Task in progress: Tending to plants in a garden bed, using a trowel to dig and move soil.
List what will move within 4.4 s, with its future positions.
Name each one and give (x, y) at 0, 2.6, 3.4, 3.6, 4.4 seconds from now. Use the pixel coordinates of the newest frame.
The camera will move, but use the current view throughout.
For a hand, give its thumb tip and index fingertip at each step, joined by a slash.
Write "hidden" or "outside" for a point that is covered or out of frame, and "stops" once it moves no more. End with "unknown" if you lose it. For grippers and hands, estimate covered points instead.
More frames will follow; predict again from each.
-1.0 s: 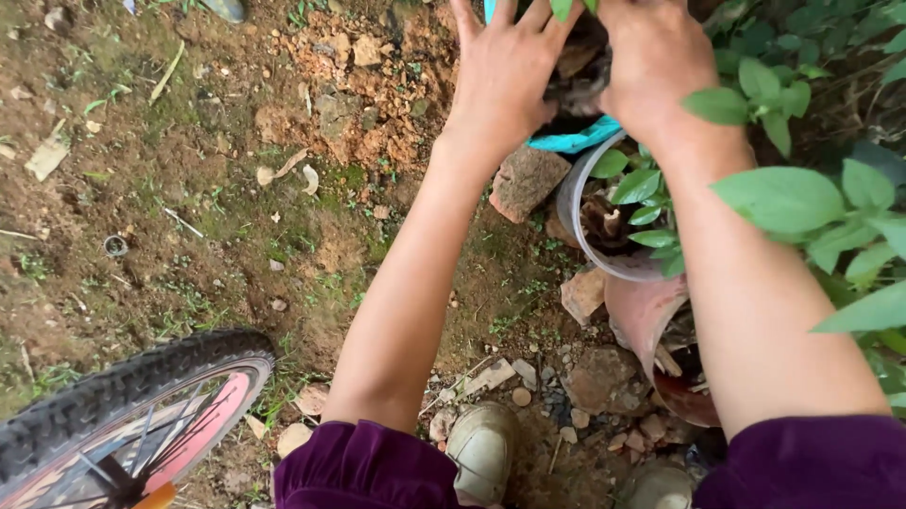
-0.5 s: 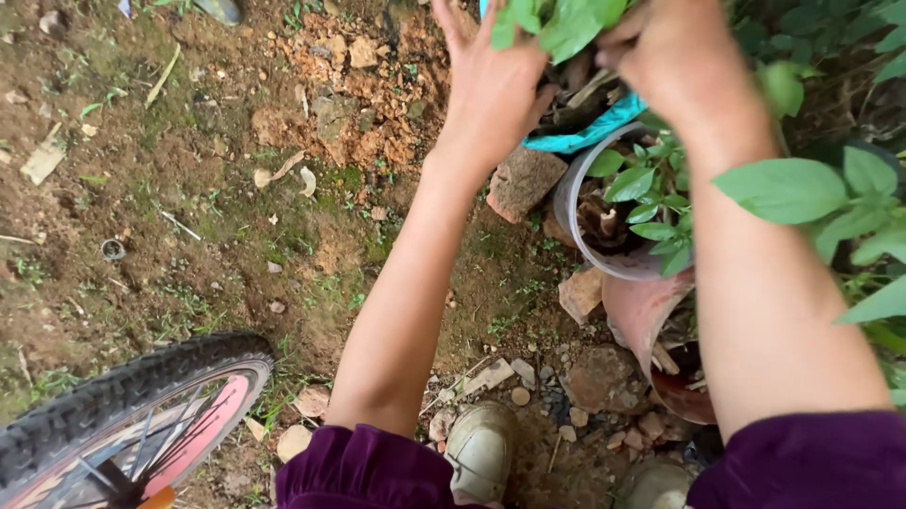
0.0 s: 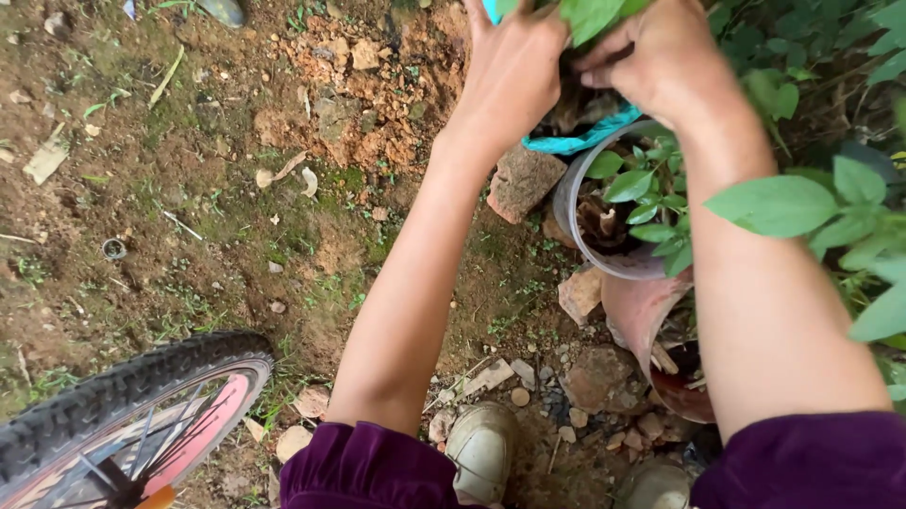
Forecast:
turquoise plastic grow bag with plant: (583, 76) (592, 67) (602, 60) (604, 58) (593, 44)
right hand: (593, 86)/(588, 56) (652, 44)/(666, 59) unknown

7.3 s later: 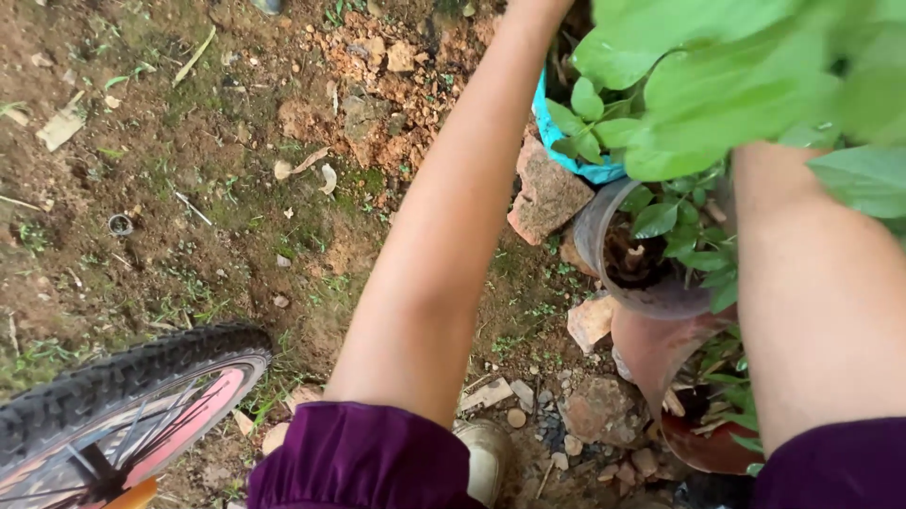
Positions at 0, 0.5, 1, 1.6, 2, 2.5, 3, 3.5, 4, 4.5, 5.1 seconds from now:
turquoise plastic grow bag with plant: (616, 92) (630, 80) (673, 79) stops
reddish-brown pot with plant: (697, 389) (697, 389) (697, 389) (697, 389) (697, 389) (697, 389) (697, 389) (697, 389) (805, 390) stops

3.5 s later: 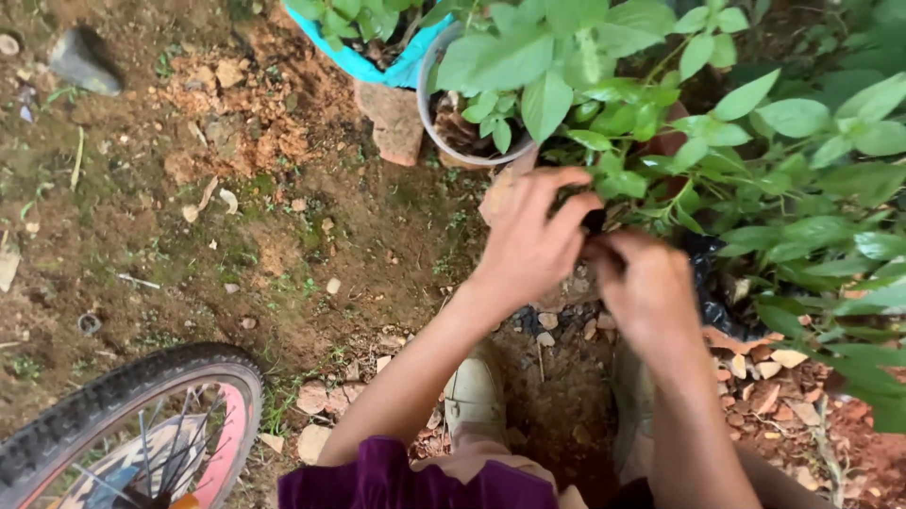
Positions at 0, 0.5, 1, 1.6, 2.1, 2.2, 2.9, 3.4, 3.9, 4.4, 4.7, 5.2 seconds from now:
reddish-brown pot with plant: (602, 163) (633, 174) (621, 173) (610, 177) (637, 175) (642, 174) (657, 179) (656, 155) stops
left hand: (568, 217)/(583, 195) (627, 189)/(613, 106) (564, 177)/(526, 132) (568, 178)/(542, 116) (576, 179)/(549, 115) (577, 180)/(553, 119) (543, 156)/(550, 136) (597, 223)/(628, 194) (695, 249)/(727, 230) (716, 214)/(758, 128) (717, 258)/(735, 168) (724, 308)/(730, 238)
right hand: (603, 266)/(596, 259) (631, 252)/(641, 231) (681, 185)/(704, 151) (671, 199)/(706, 154) (637, 265)/(651, 233) (623, 280)/(633, 255) (660, 294)/(641, 275) (789, 385)/(750, 349) (815, 304)/(782, 256) outside/(900, 240) (889, 337)/(862, 286) (835, 457)/(801, 423)

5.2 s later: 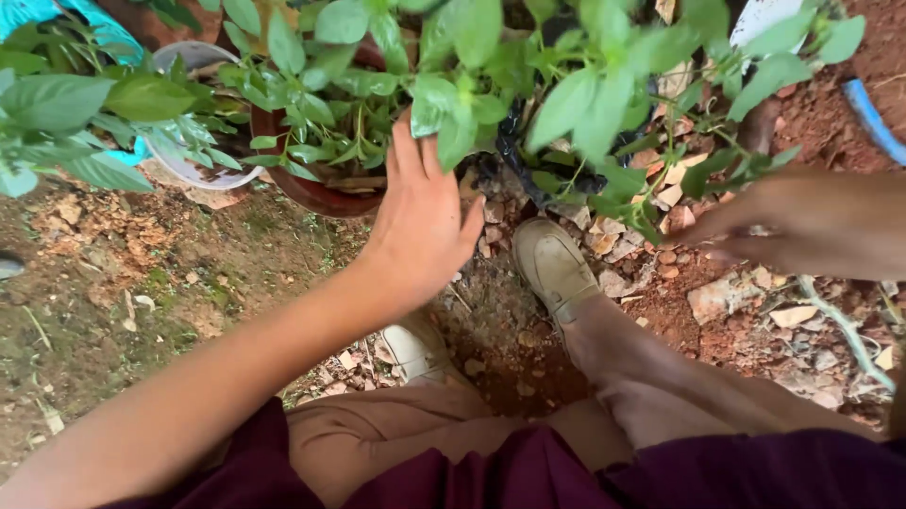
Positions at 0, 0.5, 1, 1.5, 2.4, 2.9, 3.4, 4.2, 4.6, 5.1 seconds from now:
black plastic grow bag with plant: (569, 141) (569, 141) (578, 119) (540, 100) (535, 125) (541, 111) (553, 99) (549, 95) (551, 101) (559, 108)
left hand: (479, 200)/(434, 137) (547, 192)/(615, 142) (499, 188)/(503, 176) (485, 163)/(468, 138) (444, 166)/(459, 148) (509, 202)/(488, 198) (526, 196)/(510, 187) (510, 178)/(502, 176) (520, 178)/(522, 181) (543, 169)/(537, 165)
right hand: (732, 255)/(697, 236) (701, 114)/(677, 112) (654, 61)/(637, 34) (566, 1)/outside (530, 39)/(536, 43) (616, 60)/(629, 51) (622, 88)/(622, 69) (629, 86)/(629, 71) (598, 120)/(605, 87) (570, 145)/(578, 111)

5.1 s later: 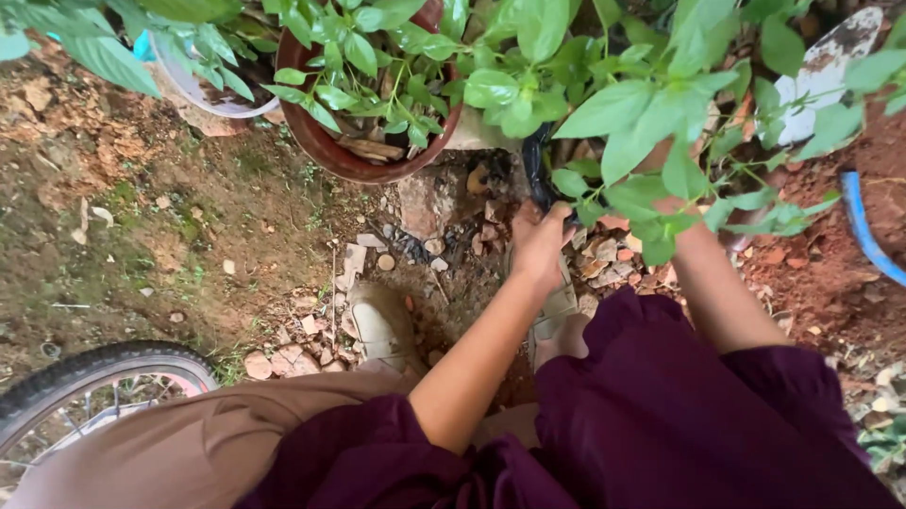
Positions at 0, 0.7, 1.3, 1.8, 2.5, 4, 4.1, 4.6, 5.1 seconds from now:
black plastic grow bag with plant: (595, 153) (565, 183) stops
left hand: (565, 206)/(558, 201) (529, 203)/(493, 193) unknown
right hand: (597, 191)/(611, 158) (732, 137)/(725, 144) outside outside outside unknown

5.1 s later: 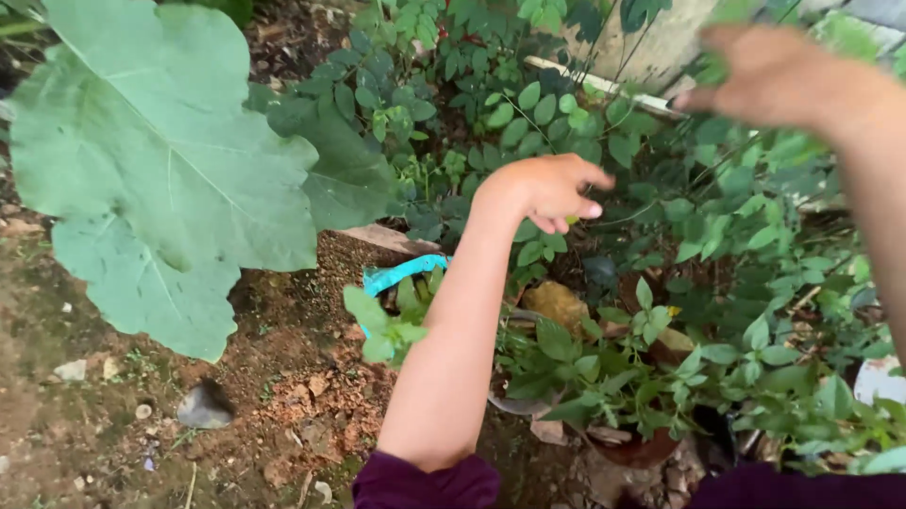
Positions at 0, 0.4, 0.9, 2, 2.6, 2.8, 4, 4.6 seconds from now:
left hand: (593, 206)/(603, 178) (510, 153)/(518, 119) (488, 150)/(490, 144) (439, 168)/(449, 136) (390, 118)/(395, 121) (359, 145)/(359, 127) (740, 106)/(717, 111) (697, 234)/(726, 189)
right hand: (670, 121)/(694, 58) (576, 249)/(556, 230) (536, 263)/(527, 252) (608, 150)/(601, 100) (510, 279)/(493, 264) (511, 280)/(491, 259) (793, 340)/(750, 299) outside

